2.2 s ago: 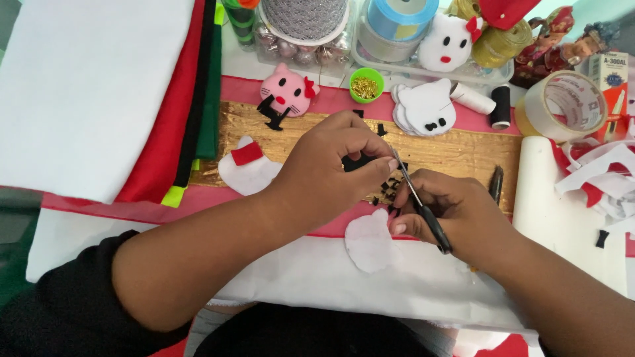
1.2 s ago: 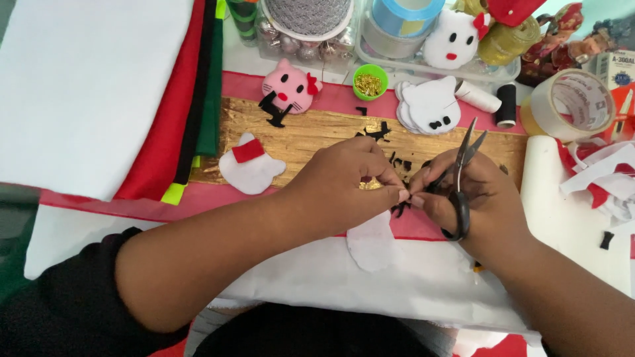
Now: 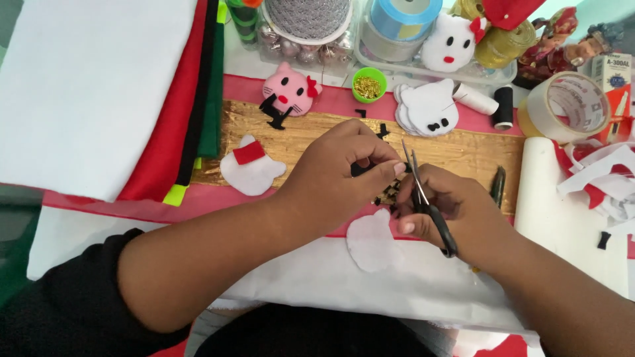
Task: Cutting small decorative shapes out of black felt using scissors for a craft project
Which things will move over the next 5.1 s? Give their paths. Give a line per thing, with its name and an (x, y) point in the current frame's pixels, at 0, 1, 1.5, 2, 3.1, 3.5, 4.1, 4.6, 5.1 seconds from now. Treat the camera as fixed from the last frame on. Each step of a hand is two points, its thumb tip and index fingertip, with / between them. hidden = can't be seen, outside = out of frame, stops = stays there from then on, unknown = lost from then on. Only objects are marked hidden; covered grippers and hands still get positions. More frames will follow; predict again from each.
black-handled scissors: (425, 202) (426, 203) (425, 205) (477, 172) (442, 183) (468, 173) (485, 110) (483, 109) (514, 91)
tiny black felt oval: (407, 168) (406, 166) (405, 167) (410, 174) (402, 197) (420, 180) (452, 122) (450, 122) hidden
left hand: (395, 168)/(396, 173) (393, 164)/(395, 169) (392, 166)/(395, 171) (397, 172)/(398, 175) (392, 192)/(395, 201) (373, 171)/(399, 163) (383, 178)/(403, 174) (382, 178)/(404, 174) (380, 170)/(401, 168)
right hand: (396, 223)/(404, 209) (399, 227)/(406, 214) (396, 229)/(405, 215) (426, 185)/(435, 177) (407, 201)/(414, 183) (423, 188)/(440, 169) (453, 125)/(469, 109) (452, 123)/(468, 107) (478, 112)/(492, 99)

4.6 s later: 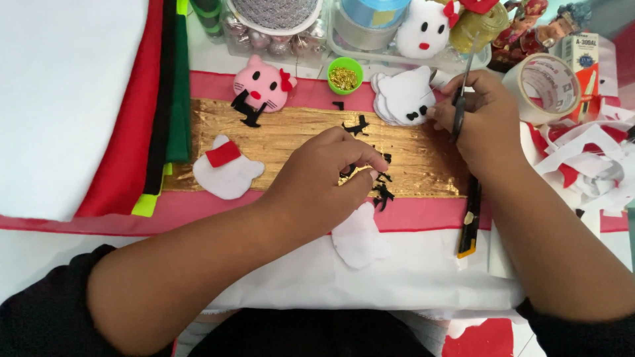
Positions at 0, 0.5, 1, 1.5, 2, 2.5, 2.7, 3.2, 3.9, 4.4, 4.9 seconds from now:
black-handled scissors: (461, 96) (491, 77) (468, 92) (460, 96) (474, 89) (455, 90) (477, 92) (475, 92) (531, 108) (529, 110) (446, 145)
large black felt piece: hidden hidden hidden hidden hidden hidden hidden hidden (352, 159) (347, 155) (361, 149)
tiny black felt oval: (429, 112) hidden hidden hidden (439, 106) (434, 109) (443, 105) (435, 107) stops
left hand: (363, 174)/(386, 168) (361, 166)/(382, 162) (354, 163)/(373, 161) (353, 161)/(367, 160) (351, 160)/(366, 158) (354, 174)/(369, 171) (355, 175)/(370, 172) (353, 174)/(370, 172) (338, 156)/(347, 143) (339, 162)/(342, 136) (366, 161)/(353, 147)
right hand: (432, 112)/(446, 96) (456, 100)/(470, 86) (439, 110)/(453, 91) (437, 111)/(444, 98) (446, 109)/(461, 86) (451, 109)/(455, 90) (454, 109)/(464, 89) (456, 107)/(461, 91) (471, 110)/(492, 103) (474, 113)/(497, 102) (409, 161)/(423, 149)

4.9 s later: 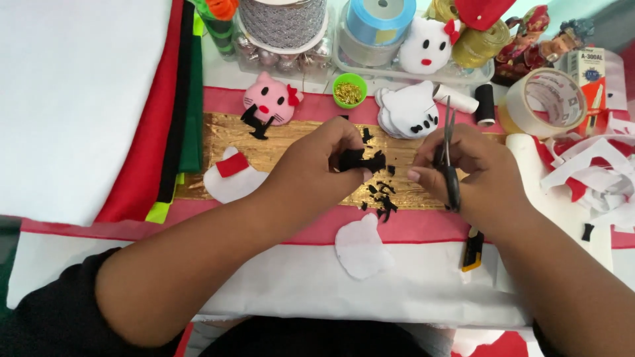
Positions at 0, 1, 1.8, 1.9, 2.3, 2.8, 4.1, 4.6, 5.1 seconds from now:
black-handled scissors: (446, 159) (429, 172) (404, 201) (403, 201) (404, 202) (402, 199) (388, 218) (387, 228) (384, 235)
large black felt piece: (361, 162) (367, 154) (364, 147) (365, 149) (371, 153) (369, 151) (365, 169) (366, 184) (364, 198)
left hand: (368, 174)/(355, 159) (366, 156)/(373, 152) (370, 163)/(381, 127) (371, 166)/(383, 126) (374, 172)/(384, 125) (373, 168)/(382, 124) (362, 163)/(388, 119) (364, 181)/(396, 133) (365, 195)/(400, 149)
right hand: (410, 173)/(424, 162) (405, 190)/(410, 174) (376, 222)/(385, 207) (376, 221)/(386, 211) (377, 221)/(385, 215) (376, 220)/(387, 210) (365, 248)/(381, 232) (364, 256)/(370, 232) (364, 266)/(380, 243)

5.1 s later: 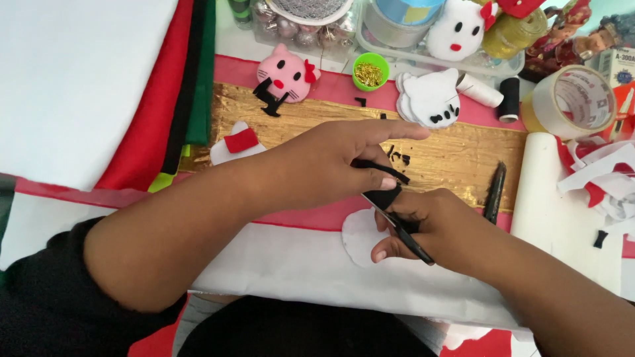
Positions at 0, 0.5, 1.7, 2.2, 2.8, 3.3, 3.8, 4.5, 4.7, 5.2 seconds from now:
black-handled scissors: (395, 225) (413, 195) (434, 199) (437, 201) (433, 191) (424, 189) (449, 186) (474, 160) (466, 172) (424, 189)
large black felt piece: (383, 184) (411, 147) (433, 149) (434, 159) (434, 148) (426, 146) hidden hidden hidden (388, 181)
small black felt snippet: hidden hidden hidden hidden hidden hidden (401, 193) (416, 177) (412, 185) (408, 153)
left hand: (385, 181)/(427, 136) (375, 100)/(383, 95) (404, 160)/(389, 168) (402, 171)/(389, 175) (411, 170)/(398, 168) (399, 154)/(389, 159) (393, 201)/(384, 210) (402, 176)/(400, 186) (404, 185)/(401, 201) (394, 156)/(396, 160)
right hand: (372, 256)/(389, 233) (385, 222)/(395, 208) (409, 227)/(411, 208) (413, 233)/(418, 206) (406, 220)/(412, 193) (395, 212)/(410, 194) (410, 198)/(425, 175) (425, 175)/(455, 151) (417, 183)/(440, 165) (396, 213)/(406, 191)

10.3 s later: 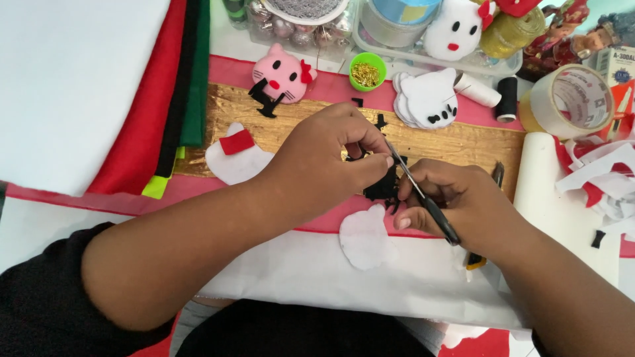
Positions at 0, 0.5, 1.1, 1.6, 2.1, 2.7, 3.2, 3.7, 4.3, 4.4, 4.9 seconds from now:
black-handled scissors: (422, 194) (432, 195) stops
left hand: (382, 159)/(383, 167) (382, 157)/(381, 163) (382, 159)/(384, 166) (379, 159)/(379, 170) (378, 160)/(379, 170) (378, 160)/(379, 170) (379, 159)/(378, 168) (382, 162)/(381, 171) (381, 165)/(375, 178) stops
right hand: (394, 222)/(405, 204) (402, 221)/(413, 202) (399, 223)/(412, 204) (399, 223)/(412, 205) (400, 219)/(414, 203) (400, 223)/(413, 205) (406, 220)/(418, 202) (407, 224)/(415, 204) (409, 228)/(416, 206) stops

